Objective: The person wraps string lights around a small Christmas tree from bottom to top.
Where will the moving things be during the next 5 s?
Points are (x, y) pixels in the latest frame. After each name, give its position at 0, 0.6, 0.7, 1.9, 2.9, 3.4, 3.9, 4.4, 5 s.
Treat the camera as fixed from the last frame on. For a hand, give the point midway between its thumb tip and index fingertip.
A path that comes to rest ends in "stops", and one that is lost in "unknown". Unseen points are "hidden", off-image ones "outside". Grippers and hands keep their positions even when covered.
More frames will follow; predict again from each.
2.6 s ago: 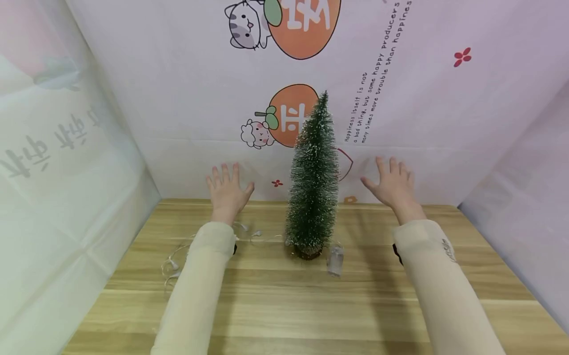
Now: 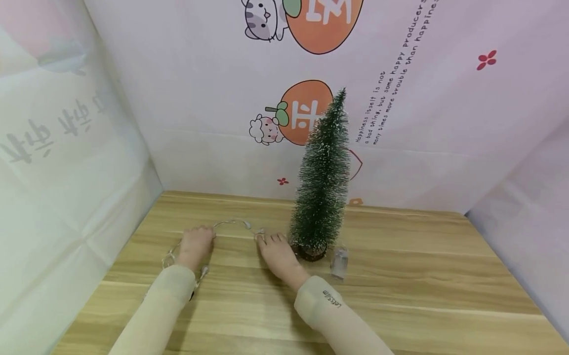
clear string lights with battery box: (228, 223) (225, 230) (225, 229) (225, 232) (223, 232) (220, 241) (216, 238) (218, 230) (258, 239)
left hand: (215, 242) (203, 225) (201, 215) (181, 207) (201, 240) (193, 241) (195, 218) (207, 188) (232, 185)
right hand: (267, 242) (270, 248) (270, 246) (269, 248) (272, 251) (272, 254) (271, 246) (268, 233) (252, 204)

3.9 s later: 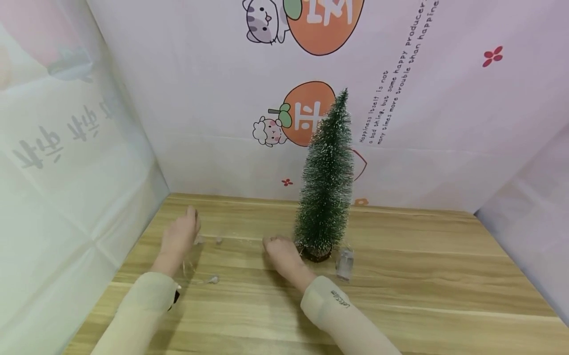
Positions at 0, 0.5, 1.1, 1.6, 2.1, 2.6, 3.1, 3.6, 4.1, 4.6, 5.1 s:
clear string lights with battery box: (217, 240) (219, 224) (239, 219) (252, 194) (261, 191) (264, 190) (278, 189) (297, 189) (331, 191) (345, 197) (347, 197)
left hand: (200, 220) (211, 191) (235, 187) (247, 192) (238, 198) (241, 196) (257, 196) (280, 197) (315, 202) (334, 211) (332, 214)
right hand: (276, 247) (272, 234) (256, 205) (262, 200) (282, 187) (293, 188) (308, 188) (328, 183) (358, 179) (372, 180) (371, 181)

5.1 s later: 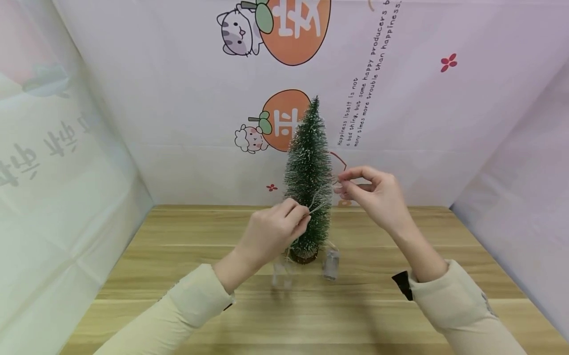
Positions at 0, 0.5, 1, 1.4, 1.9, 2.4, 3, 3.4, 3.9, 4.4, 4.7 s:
clear string lights with battery box: (325, 196) (336, 182) (334, 181) (335, 183) (352, 189) (373, 185) (383, 192) (400, 197) (407, 199) (402, 198) (400, 198)
left hand: (311, 214) (309, 199) (327, 181) (334, 182) (326, 182) (336, 183) (339, 185) (336, 188) (330, 191) (323, 190) (324, 193)
right hand: (346, 180) (351, 177) (351, 177) (347, 181) (382, 197) (416, 185) (433, 195) (452, 206) (478, 207) (495, 207) (499, 200)

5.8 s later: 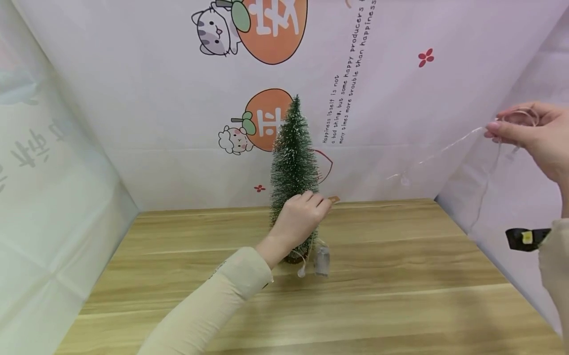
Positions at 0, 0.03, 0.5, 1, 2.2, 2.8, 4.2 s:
clear string lights with battery box: (403, 177) (403, 175) (413, 207) hidden (334, 142) (320, 110) (295, 73)
left hand: (334, 205) (335, 204) (332, 194) (299, 153) (259, 96) (261, 72) (290, 60)
right hand: (498, 122) (498, 118) (482, 80) unknown

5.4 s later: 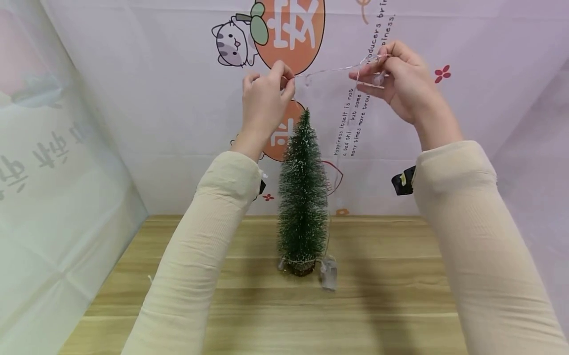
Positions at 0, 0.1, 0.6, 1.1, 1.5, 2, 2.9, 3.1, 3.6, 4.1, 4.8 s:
clear string lights with battery box: hidden (308, 81) (298, 87) (282, 90) (292, 99) (284, 104) (272, 115) (286, 107) (298, 101) (315, 90) (315, 93)

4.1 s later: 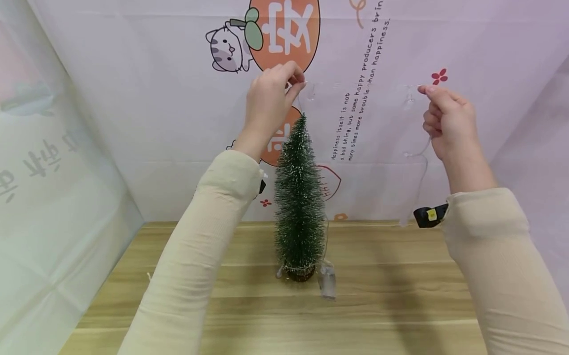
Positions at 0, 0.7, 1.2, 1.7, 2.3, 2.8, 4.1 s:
clear string lights with battery box: (310, 94) (310, 96) (291, 110) (273, 115) (273, 126) (280, 151) (298, 194)
left hand: (309, 83) (307, 85) (289, 100) (270, 108) (256, 129) (255, 153) (272, 183)
right hand: (427, 88) (420, 94) (396, 100) (373, 93) (346, 114) (336, 146) (367, 216)

